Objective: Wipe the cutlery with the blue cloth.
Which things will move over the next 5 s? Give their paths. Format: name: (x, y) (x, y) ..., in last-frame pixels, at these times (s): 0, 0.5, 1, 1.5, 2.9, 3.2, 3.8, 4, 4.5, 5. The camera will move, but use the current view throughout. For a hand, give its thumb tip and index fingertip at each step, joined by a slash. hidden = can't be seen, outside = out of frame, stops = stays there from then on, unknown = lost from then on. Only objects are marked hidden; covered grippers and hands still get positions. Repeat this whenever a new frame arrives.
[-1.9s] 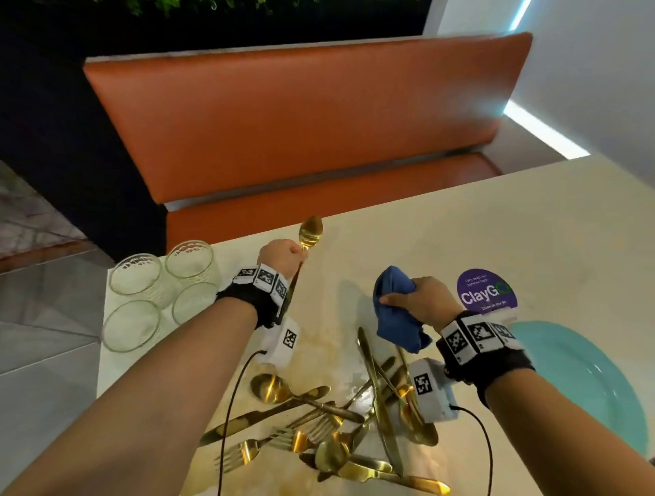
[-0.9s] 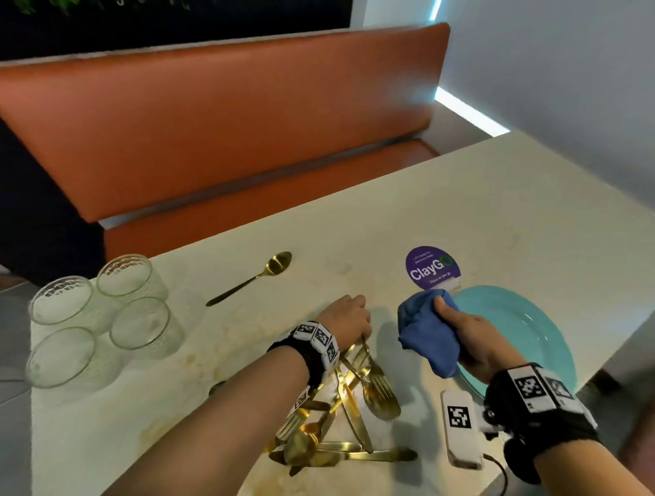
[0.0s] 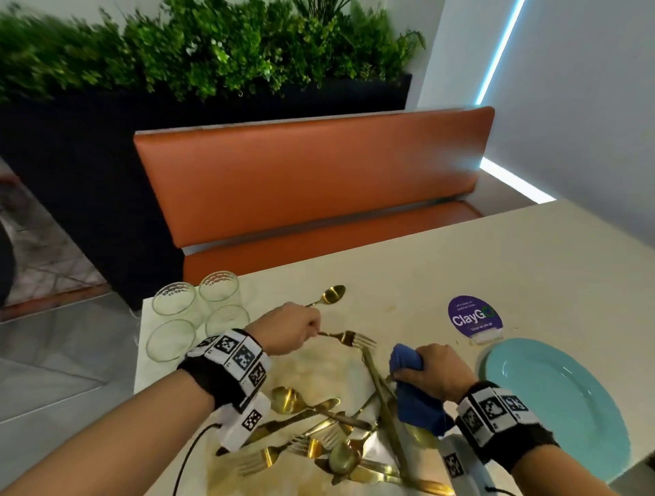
blue cloth: (416, 392) (360, 340) (367, 342) (361, 359) (460, 382) (464, 405) (385, 420) (423, 408) (391, 344) (411, 321)
gold fork: (336, 336) (354, 315) (368, 309) (350, 310) (316, 315) stops
gold knife: (387, 409) hidden hidden hidden (384, 424) (386, 416) (372, 392) (366, 382) (384, 337) (395, 323)
left hand: (313, 324)/(317, 332) (342, 327)/(349, 333) (343, 351)/(349, 355) (350, 302)/(350, 309) (375, 388)/(378, 387) (363, 387)/(359, 386) (350, 380)/(346, 380) (329, 364)/(329, 368) (365, 353)/(373, 359) (351, 343)/(363, 363)
right hand: (393, 368)/(415, 373) (356, 307)/(350, 322) (357, 319)/(361, 328) (341, 346)/(357, 350) (459, 343)/(449, 366) (459, 364)/(455, 385) (363, 410)/(381, 400) (402, 397)/(415, 390) (403, 314)/(387, 318) (422, 296)/(409, 299)

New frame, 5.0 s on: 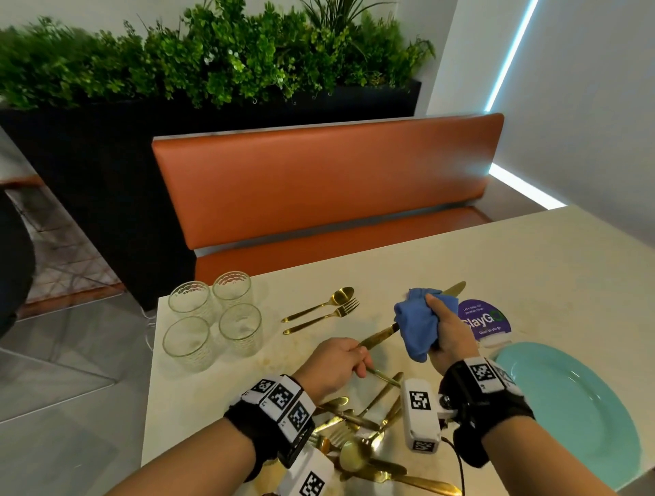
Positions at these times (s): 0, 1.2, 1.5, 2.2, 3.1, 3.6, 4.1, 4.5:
blue cloth: (420, 322) (379, 351) (407, 329) (426, 328) (483, 388) (429, 406) (412, 341) (389, 326)
gold knife: (404, 322) (333, 276) (309, 284) (314, 291) stops
gold spoon: (410, 398) (410, 398) (410, 398) (410, 398) (409, 391) (395, 374) (366, 338) (389, 312)
left hand: (361, 342)/(373, 361) (339, 270)/(337, 281) (311, 283)/(302, 285) (342, 285)/(338, 286) (388, 378)/(390, 373) (391, 363)/(388, 364) (349, 334)/(351, 343) (367, 331)/(374, 330)
right hand: (431, 298)/(418, 301) (356, 338)/(370, 336) (384, 316)/(400, 319) (414, 308)/(425, 317) (471, 355)/(481, 375) (406, 398)/(413, 381) (407, 324)/(415, 330) (400, 302)/(384, 313)

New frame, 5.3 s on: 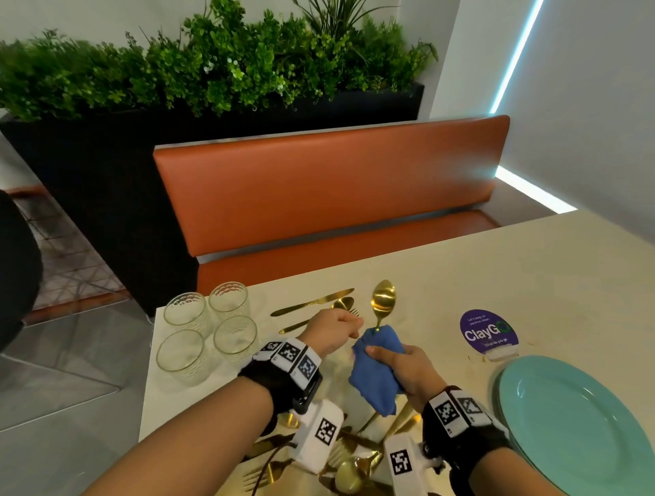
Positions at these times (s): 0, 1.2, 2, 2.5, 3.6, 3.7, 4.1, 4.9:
blue cloth: (376, 368) (432, 368) (401, 422) (369, 424) (385, 343) (372, 349) (369, 375) (428, 364)
gold spoon: (378, 327) (326, 319) (320, 326) stops
gold spoon: (327, 426) (327, 426) (350, 385) (368, 364) (386, 327) (382, 316) (362, 328) (318, 325)
left hand: (362, 318)/(362, 323) (338, 338)/(334, 330) (359, 379)/(356, 378) (374, 355)/(368, 356) (356, 366)/(365, 370) (345, 364)/(356, 365) (348, 327)/(348, 328) (318, 324)/(313, 328)
right hand: (365, 350)/(373, 358) (415, 352)/(430, 360) (401, 381)/(400, 414) (353, 402)/(362, 406) (382, 320)/(384, 334) (365, 329)/(368, 341) (352, 358)/(365, 364) (407, 349)/(425, 356)

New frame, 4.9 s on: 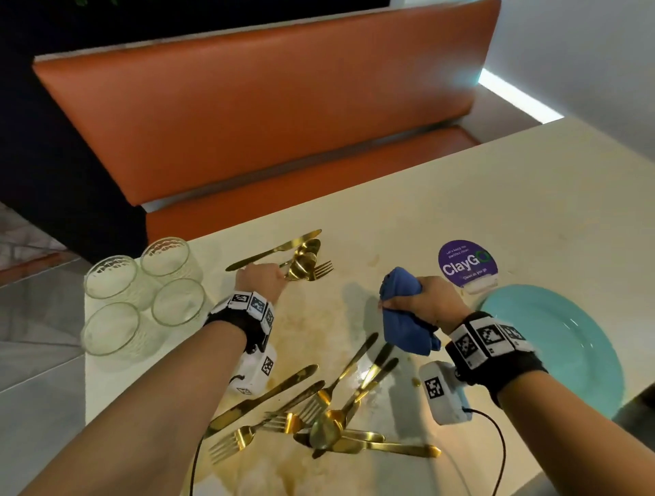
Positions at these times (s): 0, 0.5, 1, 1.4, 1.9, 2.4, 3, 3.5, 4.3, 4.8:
blue cloth: (405, 312) (416, 336) (433, 387) (368, 400) (389, 343) (362, 322) (360, 320) (339, 342) (421, 338) (440, 372)
gold fork: (337, 380) (337, 380) (344, 383) (341, 358) (334, 326) (351, 290) (365, 277) (323, 283) (290, 280) (288, 277)
gold spoon: (348, 408) (348, 408) (348, 408) (348, 408) (348, 408) (348, 408) (348, 408) (348, 408) (348, 408) (358, 395)
left hand: (282, 275)/(278, 280) (344, 368)/(354, 370) (336, 368)/(334, 362) (337, 362)/(338, 359) (315, 324)/(320, 326) (329, 321)/(344, 322) (332, 336)/(339, 340) (326, 271)/(321, 274) (335, 297)/(329, 294) (365, 391)/(354, 381)
right hand: (382, 298)/(402, 304) (393, 317)/(411, 323) (413, 357)/(421, 366) (341, 392)/(359, 377) (372, 330)/(385, 329) (365, 285)/(349, 302) (349, 290)/(354, 310) (315, 326)/(332, 327) (401, 320)/(422, 328) (416, 347)/(438, 361)

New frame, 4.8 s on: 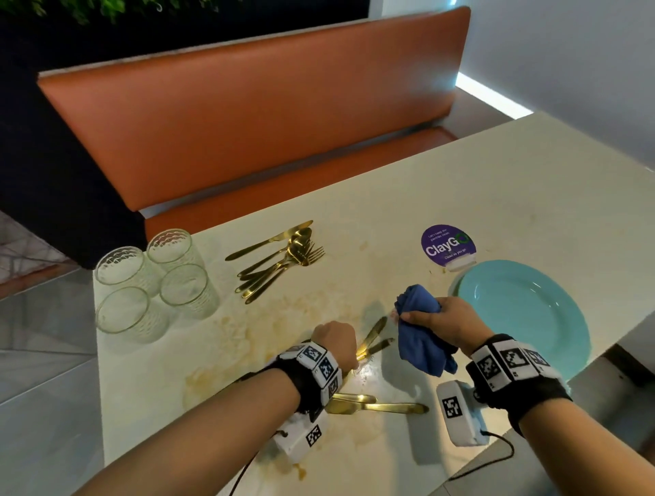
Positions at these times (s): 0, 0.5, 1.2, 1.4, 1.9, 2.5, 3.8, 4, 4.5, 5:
blue cloth: (422, 331) (366, 351) (357, 346) (371, 329) (403, 267) (359, 286) (391, 302) (398, 314) (425, 354) (402, 352)
gold spoon: (351, 363) (355, 307) (328, 291) (326, 277) (339, 283) (361, 258) (294, 281) stops
gold fork: (330, 396) (330, 396) (330, 396) (330, 396) (330, 396) (330, 396) (330, 396) (330, 396) (324, 396) (323, 340)
left hand: (357, 359)/(347, 352) (359, 299)/(354, 298) (329, 270)/(328, 276) (328, 266)/(320, 264) (302, 295)/(305, 300) (330, 304)/(331, 295) (321, 286)/(316, 284) (355, 371)/(351, 360) (325, 378)/(326, 377) (325, 342)/(328, 335)
right hand: (399, 312)/(419, 323) (352, 323)/(354, 340) (335, 322)/(351, 337) (349, 322)/(359, 320) (387, 253)/(397, 258) (343, 263)/(353, 277) (369, 289)/(390, 298) (376, 299)/(398, 311) (400, 336)/(418, 345) (387, 322)/(393, 338)

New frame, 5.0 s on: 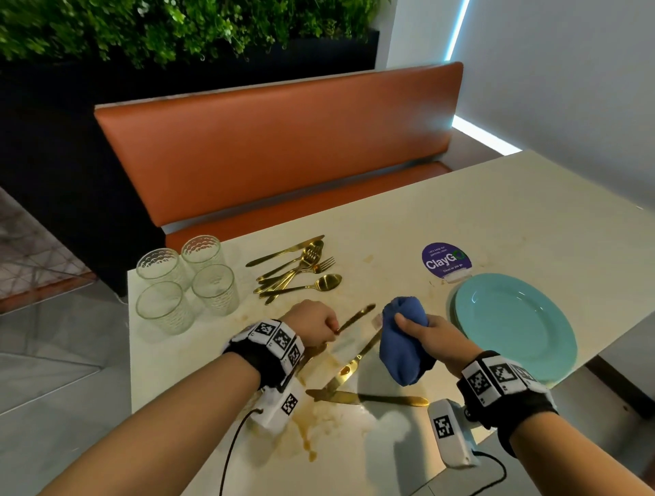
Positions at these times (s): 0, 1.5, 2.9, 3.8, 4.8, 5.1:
blue cloth: (404, 341) (406, 259) (338, 312) (411, 320) (439, 363) (435, 364)
gold fork: (334, 331) (343, 283) (313, 268) (292, 274) stops
left hand: (336, 333)/(338, 328) (301, 292)/(309, 303) (309, 253)/(309, 258) (334, 304)/(332, 298) (365, 407)/(357, 393) (363, 409)/(361, 388)
right hand: (391, 313)/(396, 330) (395, 249)/(410, 255) (317, 307)/(337, 314) (390, 306)/(408, 315) (421, 342)/(437, 354) (416, 345)/(433, 353)

